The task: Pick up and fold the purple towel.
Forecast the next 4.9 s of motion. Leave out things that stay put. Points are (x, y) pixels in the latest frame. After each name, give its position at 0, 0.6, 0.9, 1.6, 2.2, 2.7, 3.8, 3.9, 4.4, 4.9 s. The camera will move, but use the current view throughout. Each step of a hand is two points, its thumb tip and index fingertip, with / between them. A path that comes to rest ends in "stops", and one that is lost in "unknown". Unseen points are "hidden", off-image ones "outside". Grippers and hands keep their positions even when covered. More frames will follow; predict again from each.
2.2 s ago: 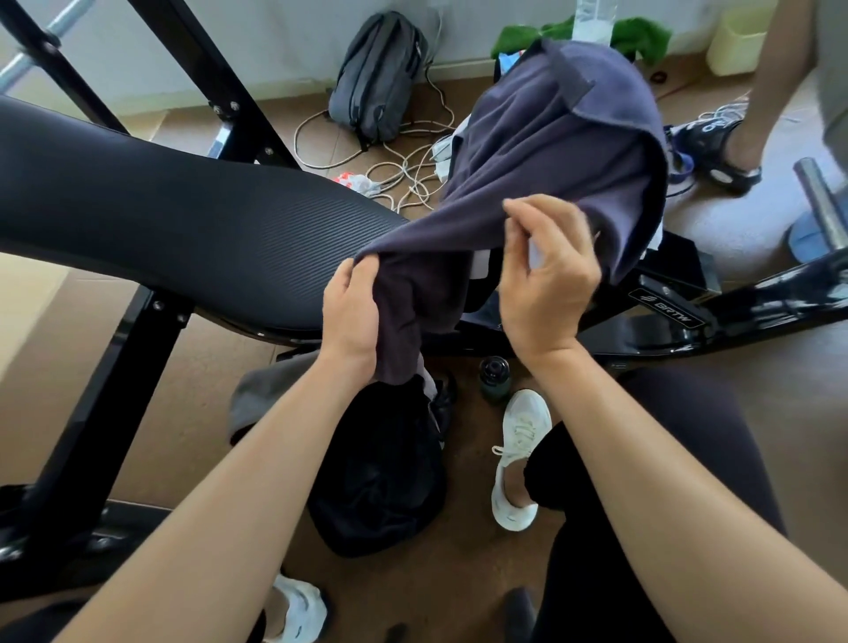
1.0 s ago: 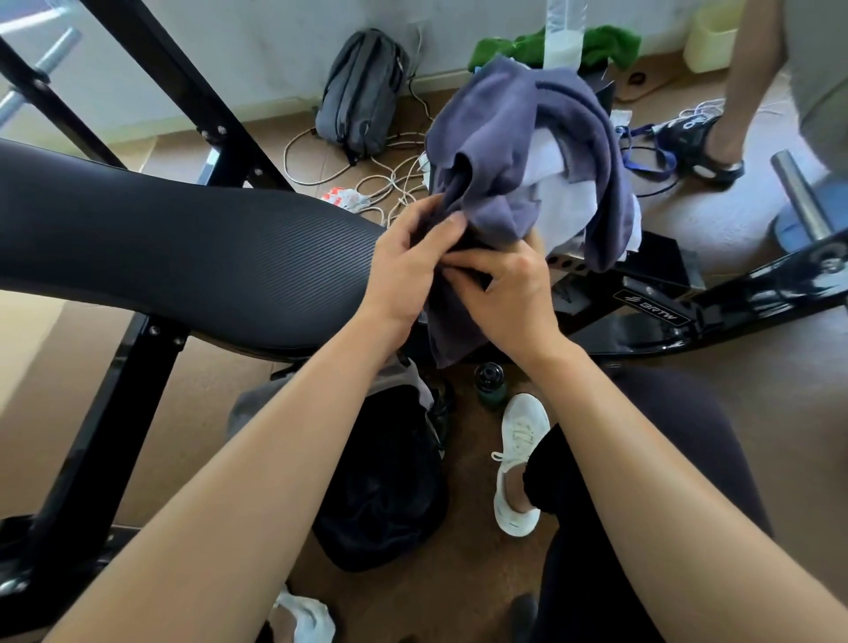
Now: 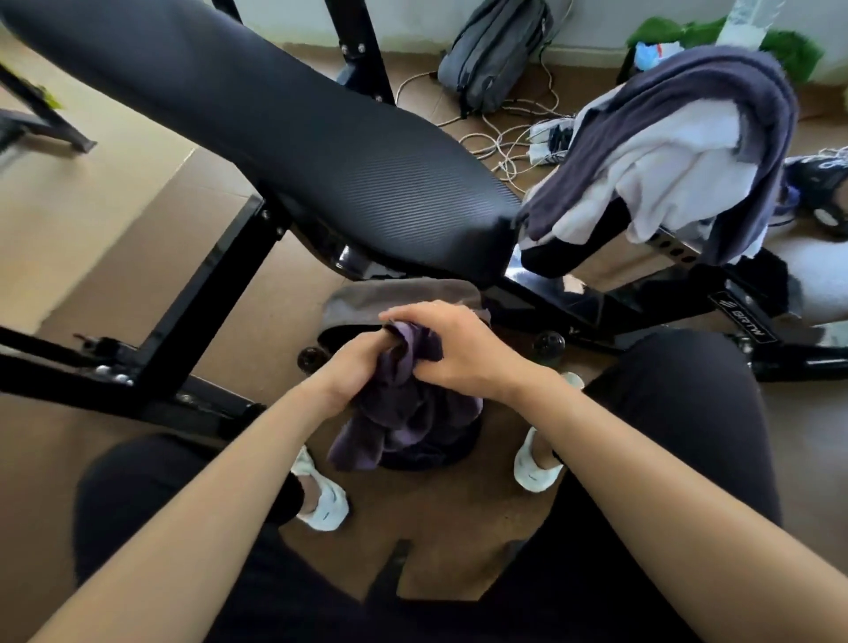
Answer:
purple towel: (395, 402) (379, 443) (393, 418) (377, 451) (397, 444) (396, 413) (391, 484) (391, 490) (413, 464) (409, 440)
left hand: (397, 332)/(420, 349) (309, 463)/(315, 427) (308, 437)/(284, 407) (336, 421)/(332, 461) (351, 456)/(354, 447) (302, 398)/(308, 397) (381, 424)/(384, 422) (381, 427)/(387, 420) (360, 441)/(381, 424) (372, 463)/(371, 441)
right hand: (411, 365)/(387, 321) (445, 357)/(459, 354) (457, 354)/(467, 352) (393, 421)/(401, 392) (425, 374)/(455, 399) (462, 352)/(481, 360) (391, 418)/(384, 408) (390, 419)/(382, 412) (392, 414)/(385, 410) (410, 392)/(405, 400)

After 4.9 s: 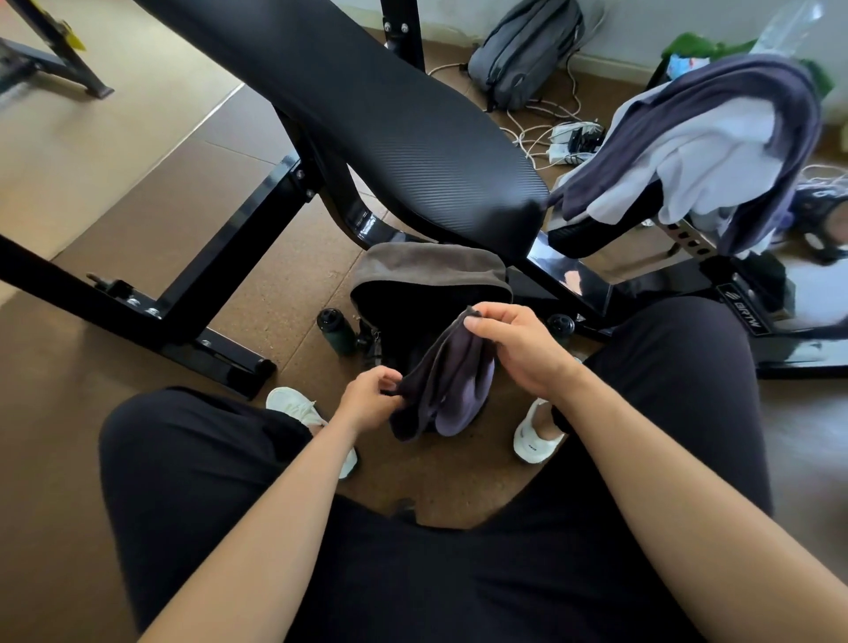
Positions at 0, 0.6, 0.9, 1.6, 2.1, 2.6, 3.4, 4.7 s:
purple towel: (448, 379) (439, 360) (430, 354) (439, 339) (423, 346) (430, 386) (444, 383) (447, 388)
left hand: (403, 404)/(402, 385) (354, 361)/(361, 353) (328, 359)/(343, 348) (361, 362)/(358, 338) (334, 325)/(341, 329) (417, 360)/(414, 365) (410, 394)/(394, 325) (434, 407)/(429, 394)
right hand: (464, 325)/(460, 333) (522, 299)/(516, 301) (515, 305)/(508, 310) (532, 284)/(526, 288) (512, 289)/(510, 296) (440, 347)/(439, 346) (447, 357)/(447, 347) (451, 333)/(464, 343)

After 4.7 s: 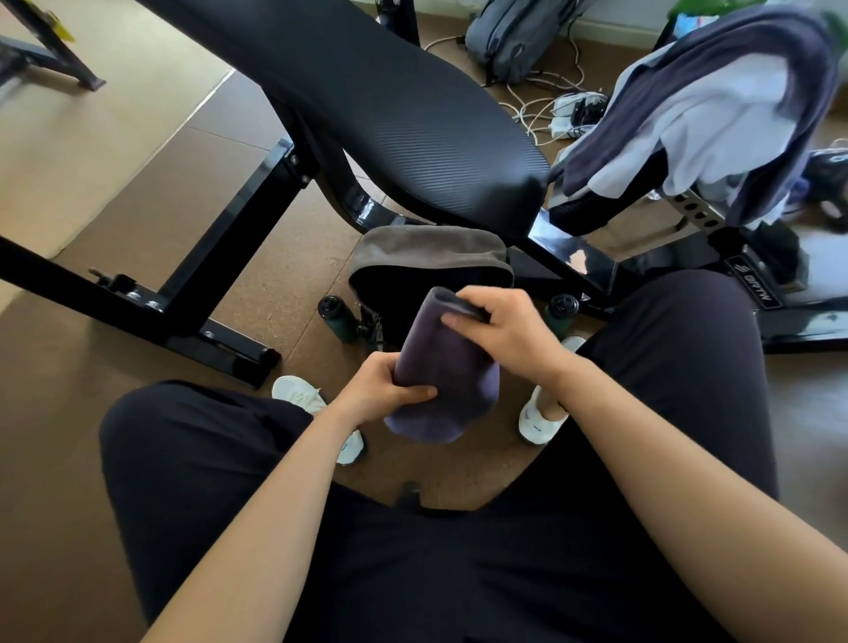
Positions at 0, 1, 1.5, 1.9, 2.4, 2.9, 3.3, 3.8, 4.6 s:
purple towel: (445, 371) (433, 339) (433, 359) (433, 345) (432, 336) (423, 344) (421, 345) (434, 351) (416, 351)
left hand: (433, 391)/(428, 378) (349, 316)/(353, 322) (422, 343)/(418, 322) (410, 332)/(436, 331) (352, 307)/(374, 314) (420, 347)/(386, 319) (413, 354)/(387, 320) (420, 347)/(423, 323) (422, 357)/(413, 310)
right hand: (447, 316)/(460, 325) (510, 282)/(525, 305) (433, 330)/(434, 338) (422, 344)/(431, 334) (459, 286)/(438, 292) (450, 311)/(442, 311) (435, 329)/(423, 327) (435, 321)/(429, 319) (477, 309)/(475, 287)

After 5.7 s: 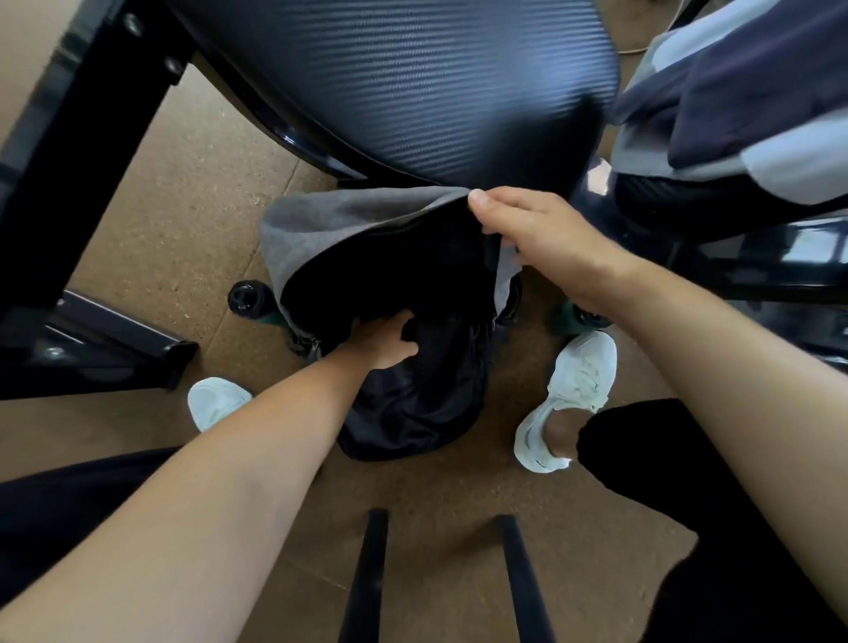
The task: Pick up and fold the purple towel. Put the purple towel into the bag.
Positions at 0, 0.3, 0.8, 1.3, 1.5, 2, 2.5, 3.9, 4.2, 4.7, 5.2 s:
purple towel: (755, 80) (755, 80) (755, 80) (755, 80) outside outside outside (527, 248) (447, 516) (383, 570) (360, 455)
black backpack with gray flap: (404, 312) (411, 333) hidden hidden hidden hidden hidden hidden hidden hidden hidden
left hand: (416, 344)/(413, 315) (414, 350)/(418, 321) (480, 334)/(496, 307) outside outside outside outside (644, 125)/(619, 165) (493, 622)/(486, 573) outside/(317, 641) (245, 542)/(218, 569)
right hand: (473, 199)/(456, 219) (461, 229)/(465, 204) (624, 229)/(640, 186) outside outside outside outside outside (641, 456)/(646, 375) outside/(394, 639) (633, 407)/(653, 414)

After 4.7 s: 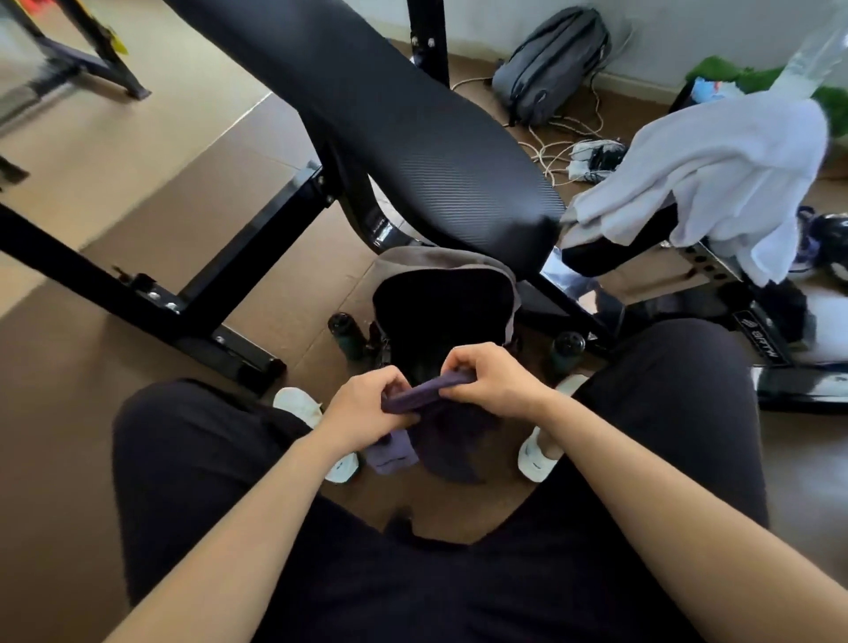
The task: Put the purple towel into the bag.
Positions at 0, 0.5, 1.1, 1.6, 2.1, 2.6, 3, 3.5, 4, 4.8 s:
purple towel: (431, 418) (428, 353) (441, 365) (428, 359) (459, 411) (437, 370) (426, 391) (449, 406) (457, 403) (458, 403)
left hand: (416, 422)/(406, 401) (376, 359)/(364, 366) (349, 335)/(352, 336) (400, 351)/(407, 344) (434, 383)/(425, 376) (407, 338)/(402, 342) (447, 362)/(435, 342) (442, 362)/(438, 357) (422, 342)/(437, 351) (421, 342)/(445, 341)
right hand: (443, 392)/(446, 385) (543, 287)/(552, 293) (533, 294)/(532, 289) (461, 343)/(460, 316) (473, 347)/(463, 347) (472, 320)/(461, 314) (461, 335)/(449, 309) (449, 356)/(447, 349) (457, 348)/(455, 358) (451, 341)/(458, 344)

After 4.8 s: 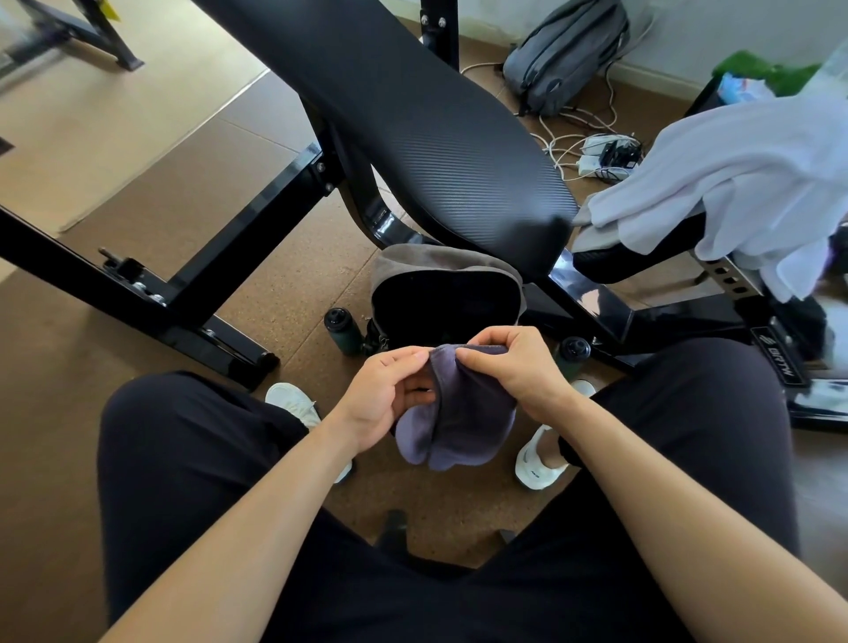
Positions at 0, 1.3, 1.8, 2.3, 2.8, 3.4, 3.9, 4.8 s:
purple towel: (457, 408) (409, 371) (438, 339) (447, 358) (445, 400) (446, 339) (457, 376) (436, 417)
left hand: (424, 355)/(449, 353) (330, 329)/(342, 314) (325, 325)/(329, 307) (336, 325)/(348, 310) (339, 344)/(353, 338) (350, 334)/(358, 336) (368, 332)/(372, 340) (421, 359)/(449, 369)
right hand: (456, 354)/(464, 358) (503, 360)/(509, 356) (529, 311)/(532, 292) (542, 306)/(546, 304) (536, 334)/(544, 340) (549, 300)/(541, 316) (546, 297)/(546, 326) (437, 386)/(444, 368)

